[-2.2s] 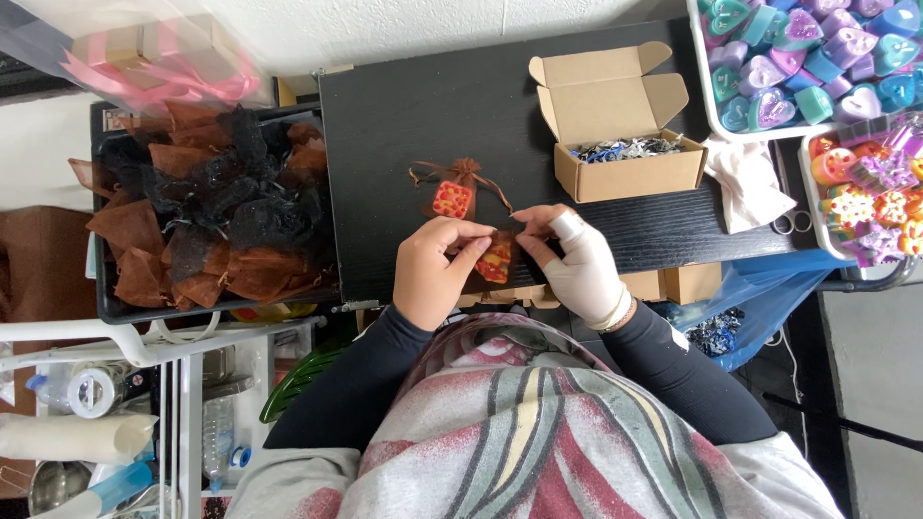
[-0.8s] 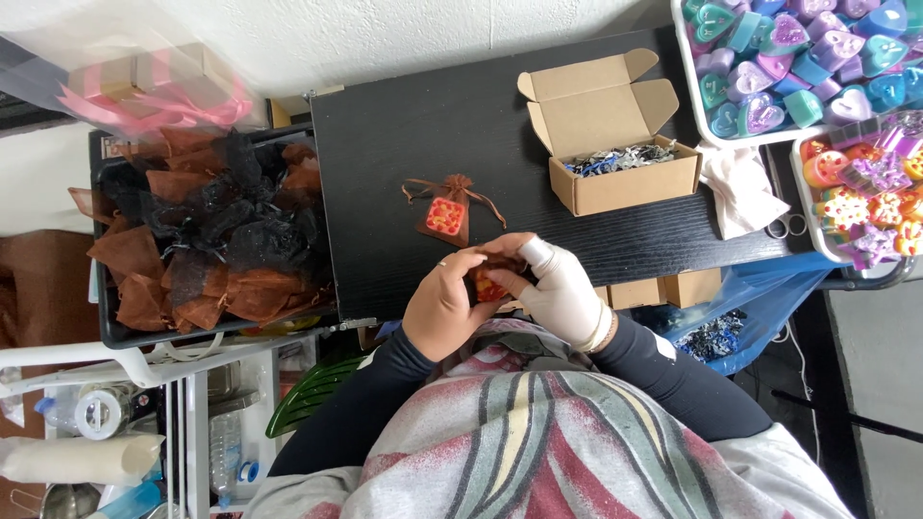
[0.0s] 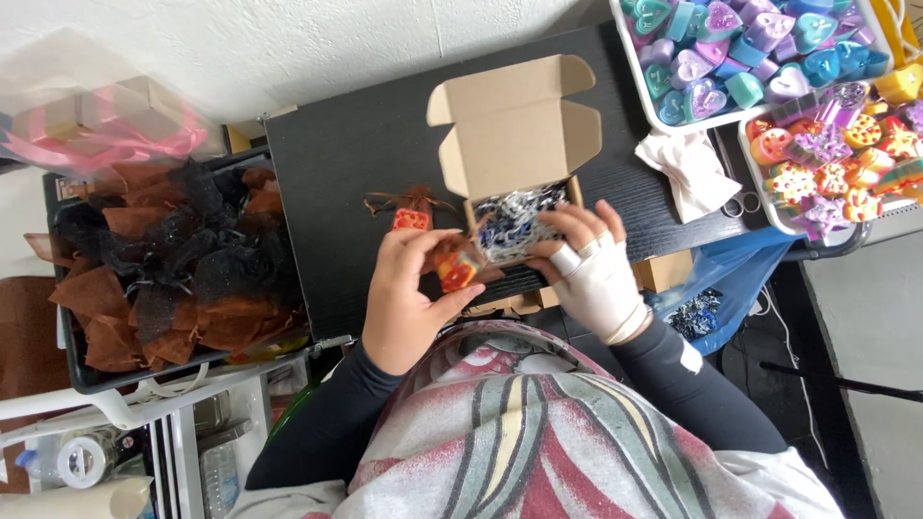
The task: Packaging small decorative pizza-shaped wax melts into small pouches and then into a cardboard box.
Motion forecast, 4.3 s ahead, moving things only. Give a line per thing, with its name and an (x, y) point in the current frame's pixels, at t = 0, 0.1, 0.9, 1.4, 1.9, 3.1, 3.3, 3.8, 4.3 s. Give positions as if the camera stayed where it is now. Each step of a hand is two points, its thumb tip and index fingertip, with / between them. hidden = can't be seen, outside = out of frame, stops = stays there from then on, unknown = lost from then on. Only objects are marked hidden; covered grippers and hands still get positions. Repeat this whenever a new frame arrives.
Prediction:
brown pouch with pizza-slice wax melt: (457, 267) (481, 259) (508, 237) (493, 241) stops
brown pouch with square pizza wax melt: (412, 218) (412, 218) (412, 218) (412, 218) (412, 218) (412, 218) (412, 218) (423, 235) (538, 244)
left hand: (479, 288)/(447, 231) (502, 285)/(473, 224) (496, 257)/(499, 207) (495, 262)/(482, 220) (491, 234)/(458, 197) (439, 226)/(407, 194) (434, 246)/(395, 195) (437, 250)/(402, 218) (516, 274)/(482, 229)
right hand: (533, 264)/(537, 253) (529, 271)/(533, 261) (534, 283)/(549, 243) (513, 258)/(503, 230) (507, 250)/(496, 222) (525, 285)/(526, 237) (532, 270)/(531, 235) (526, 253)/(529, 237) (550, 230)/(545, 218)

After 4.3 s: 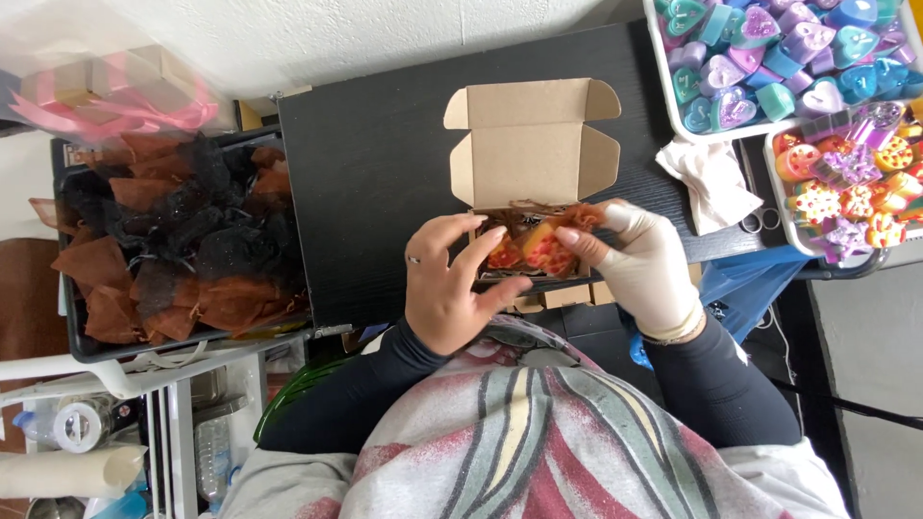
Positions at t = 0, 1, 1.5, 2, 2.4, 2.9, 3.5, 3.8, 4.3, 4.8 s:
brown pouch with pizza-slice wax melt: (503, 252) (503, 252) (503, 252) (503, 252) (503, 252) (503, 252) (497, 264) (494, 272) hidden hidden
brown pouch with square pizza wax melt: (551, 249) (550, 254) (551, 251) (551, 251) (551, 251) (551, 251) (548, 269) (547, 279) hidden hidden
small cardboard box with shredded filler: (528, 245) (528, 245) (528, 245) (528, 245) (528, 245) (528, 245) (525, 263) (524, 274) (520, 293) (522, 305)
left hand: (526, 278)/(497, 231) (512, 265)/(498, 228) (542, 279)/(528, 237) (560, 281)/(536, 230) (560, 280)/(536, 227) (514, 311)/(436, 174) (509, 303)/(478, 208) (495, 304)/(468, 211) (487, 318)/(483, 247) (500, 342)/(483, 277)
right hand: (565, 236)/(561, 223) (558, 276)/(538, 215) (573, 236)/(586, 195) (558, 291)/(570, 210) (536, 307)/(560, 191) (677, 218)/(637, 157) (580, 350)/(599, 197) (555, 365)/(587, 216) (540, 355)/(565, 235) (555, 343)/(564, 276)

